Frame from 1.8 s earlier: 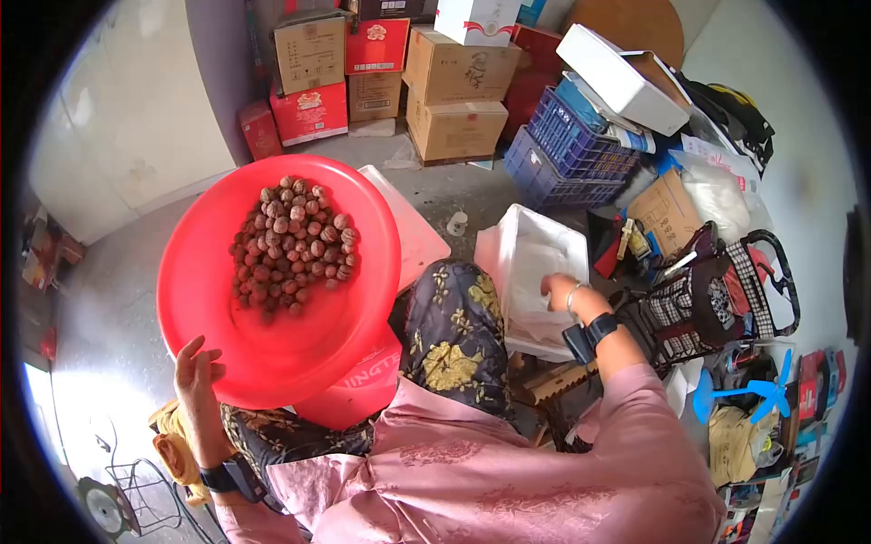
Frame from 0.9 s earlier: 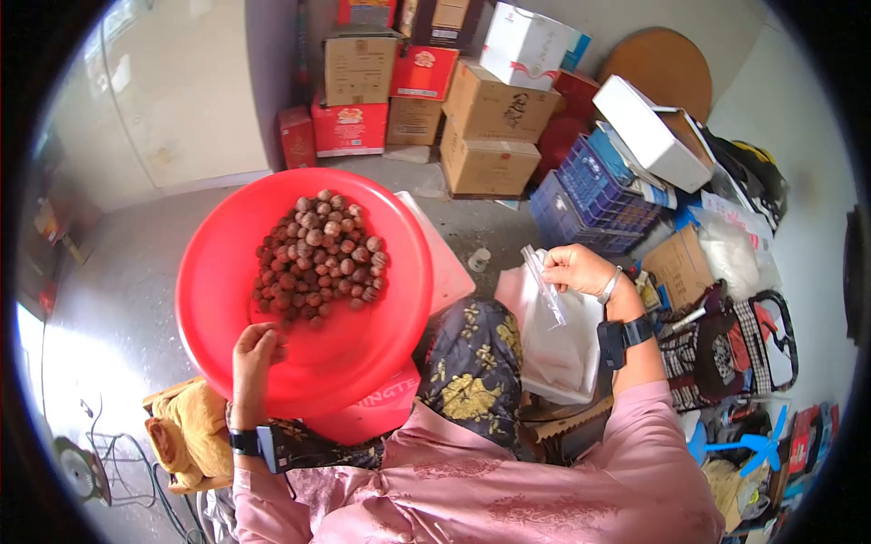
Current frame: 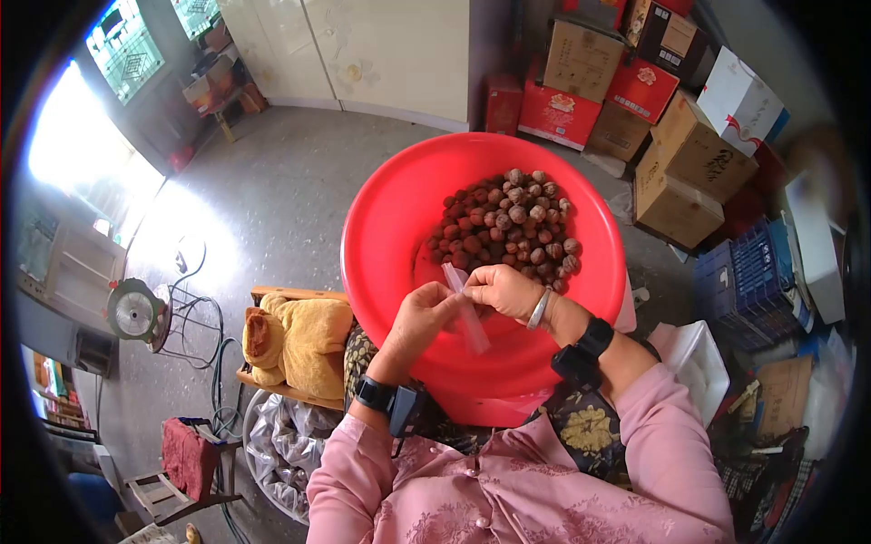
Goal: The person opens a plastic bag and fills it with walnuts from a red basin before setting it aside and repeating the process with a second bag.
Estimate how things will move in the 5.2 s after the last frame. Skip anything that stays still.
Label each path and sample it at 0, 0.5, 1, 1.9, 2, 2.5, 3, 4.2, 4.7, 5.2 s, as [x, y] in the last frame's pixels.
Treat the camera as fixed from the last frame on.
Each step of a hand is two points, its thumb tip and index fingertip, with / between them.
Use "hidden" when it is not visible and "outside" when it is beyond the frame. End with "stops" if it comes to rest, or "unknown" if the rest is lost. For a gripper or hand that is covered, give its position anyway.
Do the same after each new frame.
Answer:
small clear plastic bag: [467, 310] [460, 306] [459, 305] [462, 292] [459, 291] [466, 310] [453, 304] stops
left hand: [460, 294]/[457, 304] [458, 296]/[450, 302] [458, 297]/[451, 299] [460, 302]/[447, 306] [458, 294]/[446, 301] [439, 292]/[436, 291] stops
right hand: [465, 291]/[465, 298] [463, 282]/[466, 289] [465, 291]/[465, 299] [462, 291]/[461, 295] [464, 292]/[464, 296] [495, 310]/[499, 311] [537, 263]/[536, 262] [502, 314]/[487, 308] [513, 328]/[511, 328] [506, 308]/[493, 297]

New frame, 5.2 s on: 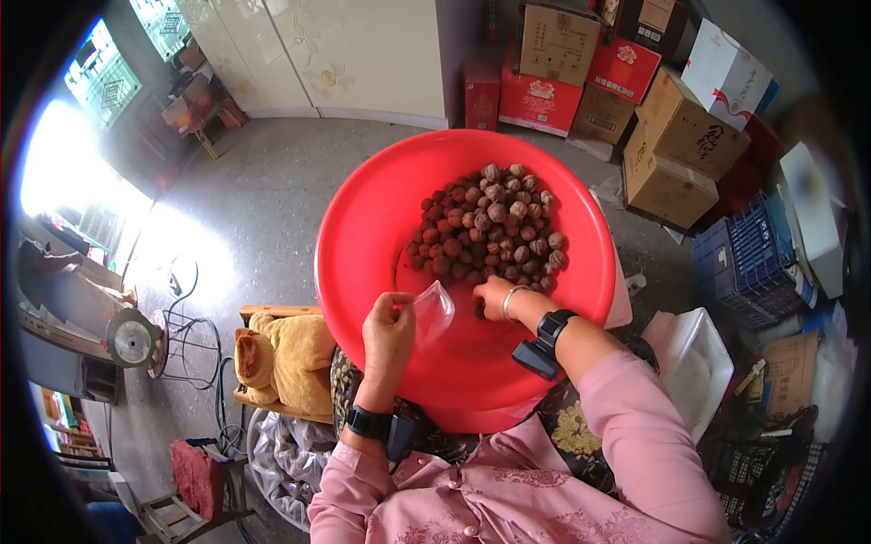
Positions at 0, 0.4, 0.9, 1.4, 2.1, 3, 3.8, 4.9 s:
first handful of walnuts: [480, 309] [479, 304] [457, 284] [457, 289] [432, 330] [429, 322] hidden hidden
right hand: [491, 311]/[477, 300] [490, 313]/[479, 302] [449, 295]/[434, 277] [451, 270]/[448, 274] [446, 273]/[450, 279] [546, 231]/[549, 222] [548, 265]/[548, 236] [476, 239]/[465, 228]

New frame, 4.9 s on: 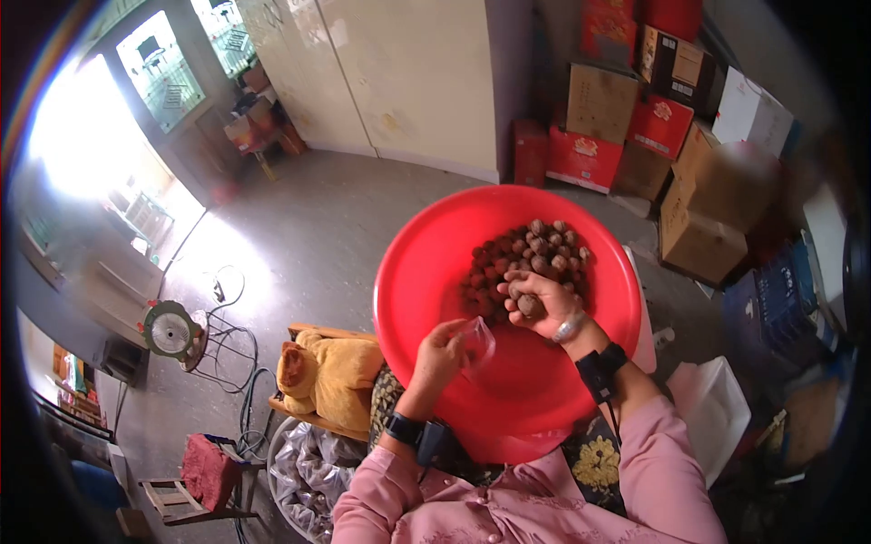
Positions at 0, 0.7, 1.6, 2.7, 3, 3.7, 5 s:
second handful of walnuts: [528, 305] [487, 332] [480, 348] [470, 358] [471, 358] [471, 357] hidden
right hand: [520, 284]/[512, 274] [473, 324]/[479, 323] [474, 330]/[476, 327] [567, 301]/[577, 293] [516, 304]/[526, 303] [546, 305]/[547, 300] [557, 357]/[544, 337]

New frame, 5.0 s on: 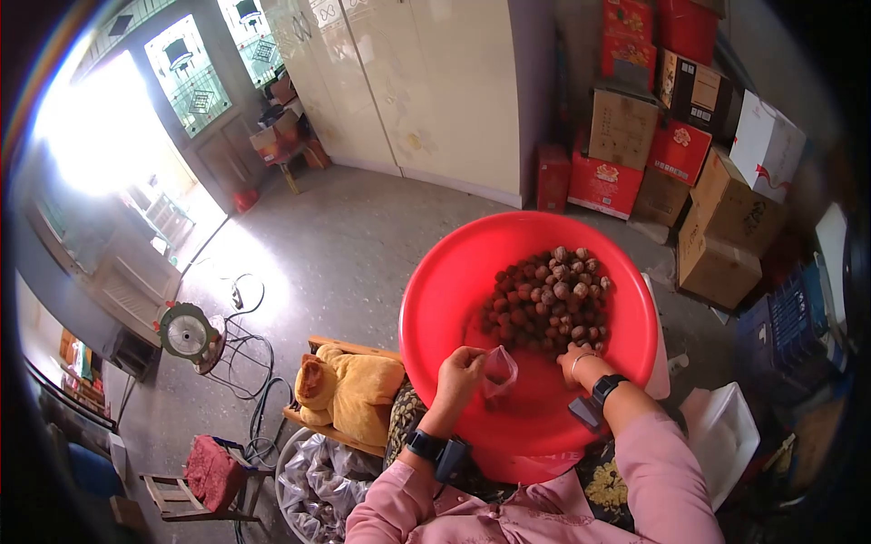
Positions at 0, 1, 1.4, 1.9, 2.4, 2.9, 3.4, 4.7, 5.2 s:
third handful of walnuts: hidden hidden hidden [545, 371] [551, 341] [528, 339] [537, 355] [525, 358] [516, 359]
right hand: [574, 381]/[562, 362] [564, 410]/[570, 406] [552, 410]/[542, 403] [529, 364]/[528, 357] [547, 308]/[540, 320] [511, 349]/[513, 336] [527, 331]/[525, 334] [511, 339]/[519, 350] [503, 339]/[510, 353]

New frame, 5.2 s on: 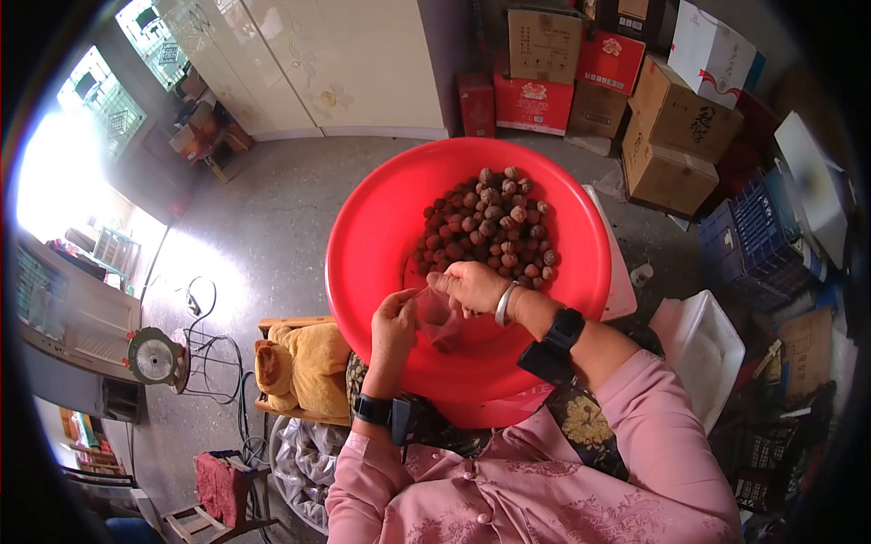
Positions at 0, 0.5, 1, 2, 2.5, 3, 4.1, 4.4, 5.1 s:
third handful of walnuts: [449, 299] [434, 315] [434, 315] [434, 315] [435, 316] hidden hidden hidden hidden
fourth handful of walnuts: hidden hidden hidden hidden hidden [475, 288] [474, 296] [465, 295] [459, 298]
right hand: [428, 280]/[443, 294] [444, 276]/[450, 280] [437, 265]/[445, 273] [502, 303]/[479, 291] [506, 315]/[483, 304] [465, 281]/[462, 273] [451, 284]/[455, 282] [439, 280]/[451, 289] [443, 264]/[452, 288]

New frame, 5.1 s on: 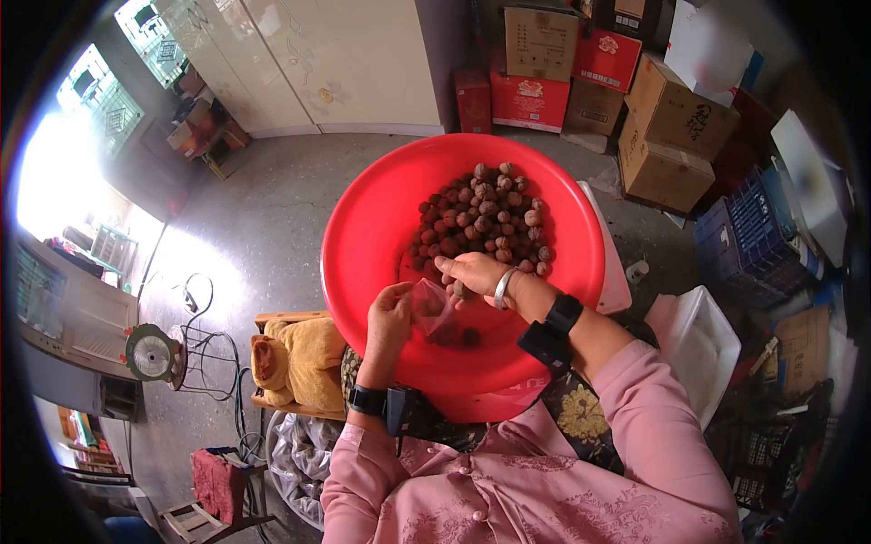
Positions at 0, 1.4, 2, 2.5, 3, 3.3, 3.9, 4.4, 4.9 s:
fourth handful of walnuts: [453, 291] [429, 309] hidden hidden hidden hidden hidden hidden hidden
single brown walnut: [470, 336] [467, 338] [427, 300] hidden hidden hidden hidden hidden hidden
left hand: [409, 293]/[412, 286] [408, 294]/[410, 286] [409, 294]/[411, 285] [412, 299]/[411, 295] [412, 300]/[408, 296] stops
right hand: [437, 257]/[446, 281] [482, 352]/[475, 344] [435, 302]/[440, 292] [447, 293]/[446, 292] [497, 264]/[498, 260] [535, 289]/[528, 272] [537, 310]/[526, 297] [536, 310]/[536, 306] [502, 307]/[516, 301]

